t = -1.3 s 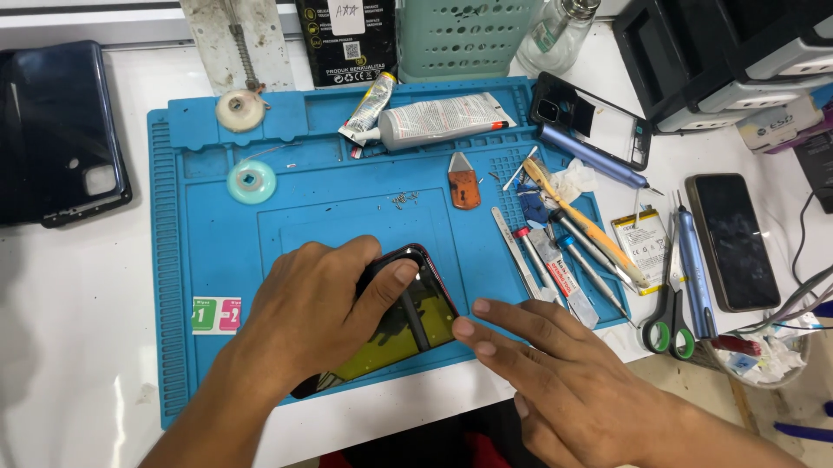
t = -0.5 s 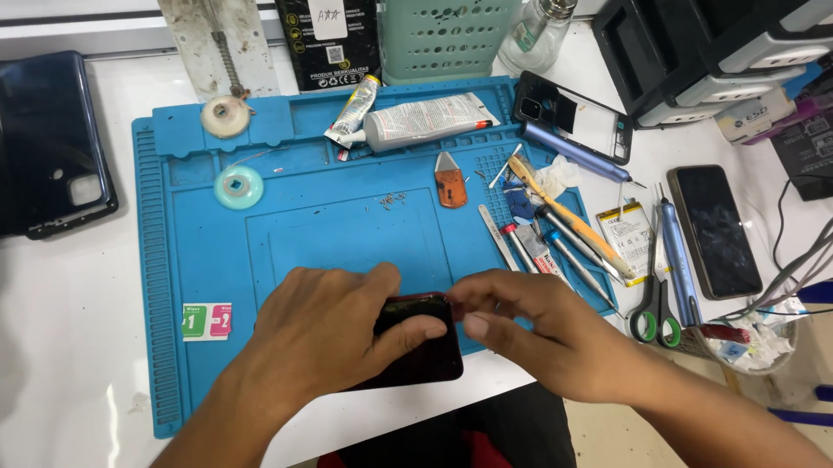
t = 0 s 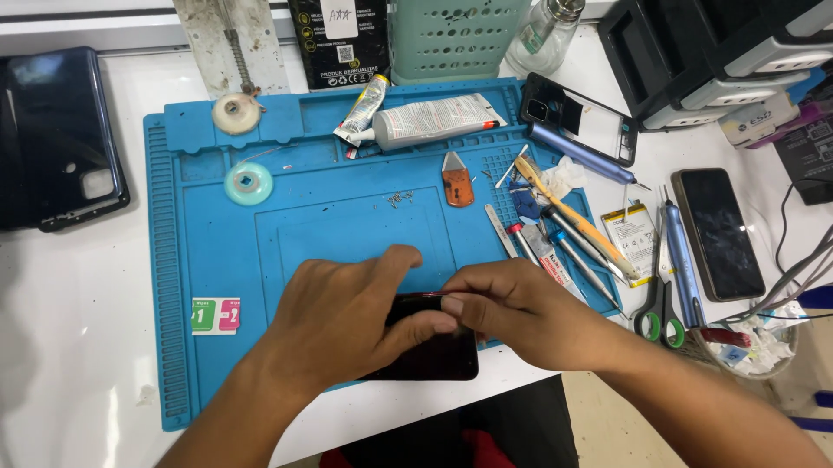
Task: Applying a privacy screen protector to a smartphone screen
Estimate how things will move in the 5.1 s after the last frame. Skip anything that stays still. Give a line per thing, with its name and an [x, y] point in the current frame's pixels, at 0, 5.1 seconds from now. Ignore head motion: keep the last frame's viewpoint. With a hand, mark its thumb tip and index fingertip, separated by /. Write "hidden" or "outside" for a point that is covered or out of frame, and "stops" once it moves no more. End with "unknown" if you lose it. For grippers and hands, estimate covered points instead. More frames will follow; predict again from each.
black smartphone with red frame: [410, 341] [422, 273]
left hand: [446, 320]/[406, 258] [423, 263]/[412, 243]
right hand: [448, 298]/[445, 327] [598, 19]/outside

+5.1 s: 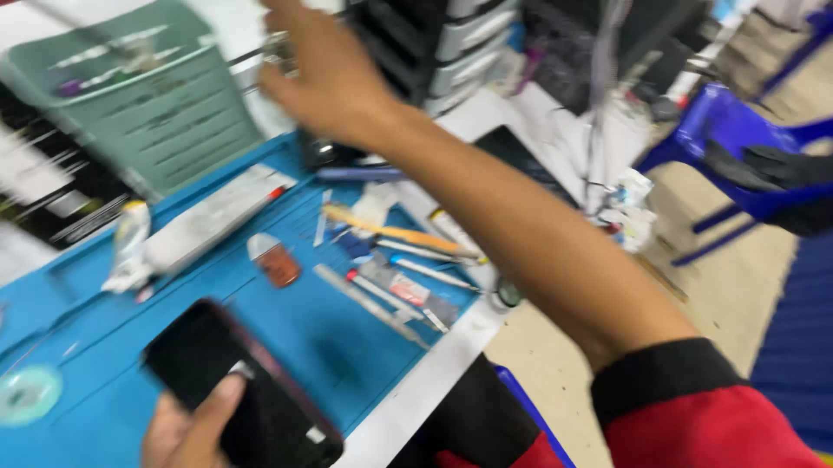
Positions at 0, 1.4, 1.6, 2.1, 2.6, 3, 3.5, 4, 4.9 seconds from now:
black smartphone with red frame: [245, 387] [243, 419] [244, 419] [242, 420] [243, 418] [241, 416] [243, 414] [241, 412] [231, 411]
left hand: [235, 381]/[221, 362] [239, 391]/[232, 356] [238, 392]/[232, 356] [236, 392]/[234, 356] [234, 392]/[231, 357] [232, 391]/[231, 357] [228, 388]/[231, 357] [224, 388]/[228, 355] [210, 387]/[213, 357]
right hand: [268, 70]/[261, 15] [308, 347]/[210, 319] [310, 350]/[210, 318] [300, 343]/[235, 318] [296, 364]/[229, 339] [309, 392]/[265, 395] [297, 393]/[251, 363] [316, 412]/[279, 395] [329, 439]/[291, 416]

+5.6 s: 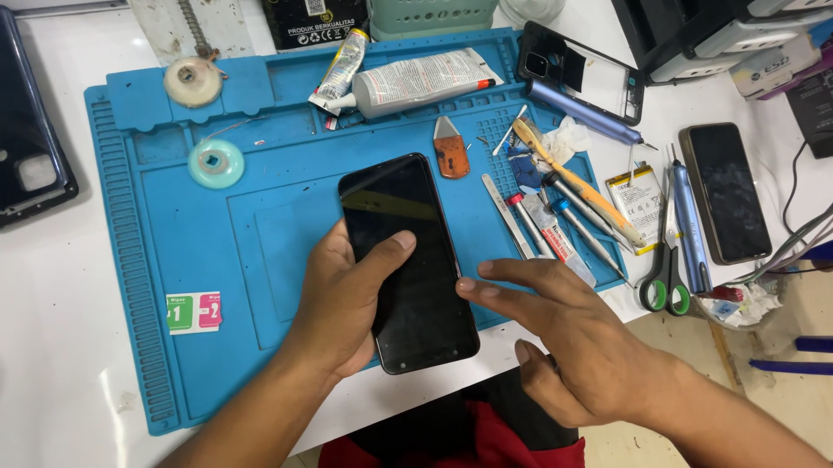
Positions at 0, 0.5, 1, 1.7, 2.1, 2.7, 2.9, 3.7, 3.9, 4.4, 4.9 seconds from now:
black smartphone with red frame: [409, 264] [402, 258] [404, 258] [396, 253] [397, 253] [393, 251] [398, 253] [458, 326] [469, 338] [487, 346] [467, 331]
left hand: [410, 234]/[409, 209] [402, 230]/[398, 211] [403, 230]/[399, 213] [393, 224]/[384, 205] [392, 224]/[384, 205] [388, 223]/[383, 203] [394, 227]/[386, 209] [471, 327]/[478, 284] [479, 343]/[484, 314] [487, 364]/[490, 332] [478, 335]/[475, 309]
right hand: [525, 345]/[478, 293] [551, 381]/[499, 349] [520, 343]/[476, 270] [549, 382]/[505, 332] [536, 372]/[499, 314] [538, 367]/[500, 313] [558, 361]/[518, 311] [599, 347]/[588, 272] [599, 361]/[589, 283] [574, 355]/[546, 279] [621, 39]/outside

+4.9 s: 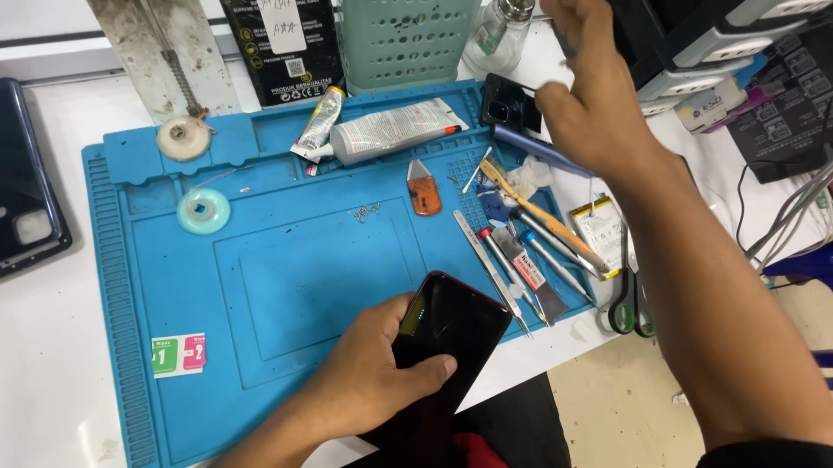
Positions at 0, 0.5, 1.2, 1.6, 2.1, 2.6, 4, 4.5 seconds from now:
black smartphone with red frame: [440, 358] [436, 353] [437, 353] [442, 360] [438, 356] [445, 365] [461, 382] [469, 389]
left hand: [450, 360]/[448, 335] [444, 359]/[446, 339] [445, 357]/[454, 320] [450, 361]/[454, 333] [448, 359]/[452, 336] [453, 369]/[455, 345] [465, 397]/[478, 355] [465, 406]/[476, 368]
right hand: [558, 92]/[555, 10] [542, 40]/outside [557, 157]/[510, 89] [526, 326]/[472, 243] [544, 344]/[496, 263] [574, 371]/[520, 304] [602, 422]/[574, 391] [627, 427]/[595, 381]

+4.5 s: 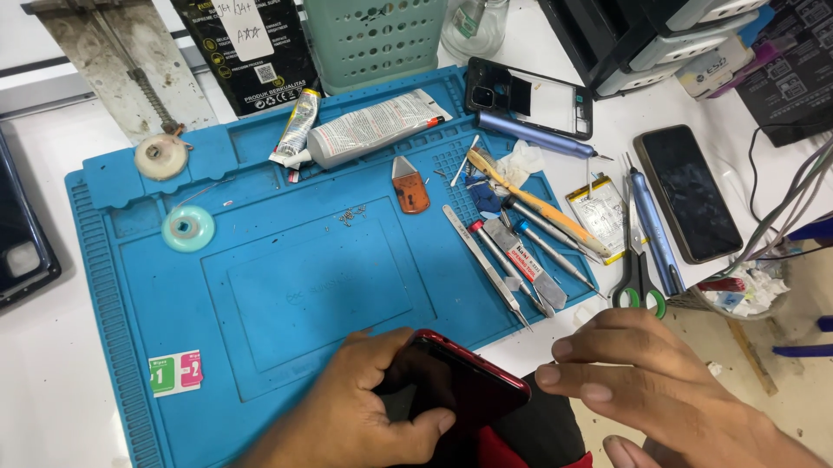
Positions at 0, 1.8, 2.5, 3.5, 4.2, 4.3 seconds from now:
black smartphone with red frame: [453, 396] [370, 318] [401, 299] [361, 334] stops
left hand: [449, 415]/[459, 373] [363, 326]/[354, 277] [268, 280]/[339, 245] [371, 313]/[375, 285] [383, 318]/[395, 282] [381, 319]/[391, 286]
right hand: [612, 433]/[575, 387] [571, 401]/[551, 333] [476, 322]/[468, 285] [697, 142]/[691, 122] [732, 71]/[736, 64] [733, 57]/[732, 69]

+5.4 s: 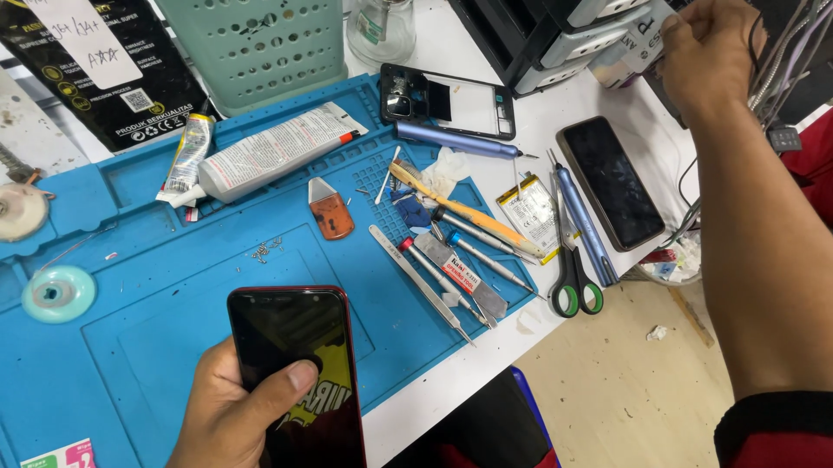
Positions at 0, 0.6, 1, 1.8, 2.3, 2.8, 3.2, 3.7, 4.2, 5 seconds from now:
black smartphone with red frame: [299, 383] [300, 384] [305, 385] [306, 391] [303, 385] [290, 375] [289, 370] [291, 375] [265, 361] [270, 364]
white privacy screen protector sheet: [640, 39] [676, 17] [649, 35] [679, 23] [670, 84] [640, 188] [618, 226] [592, 237] [572, 250] [511, 278]
left hand: [311, 362]/[322, 314] [311, 361]/[319, 318] [314, 357]/[323, 323] [317, 361]/[326, 333] [310, 355]/[322, 319] [295, 349]/[302, 313] [292, 347]/[300, 315] [293, 349]/[303, 312] [266, 339]/[268, 307] [270, 340]/[274, 303]
right hand: [677, 18]/[678, 25] outside/[720, 1] [676, 47]/[684, 45] [699, 63]/[706, 43] [674, 139]/[675, 109] [645, 277]/[663, 254] [605, 336]/[597, 317] [563, 347]/[540, 291] [529, 354]/[527, 313] [481, 406]/[482, 380]

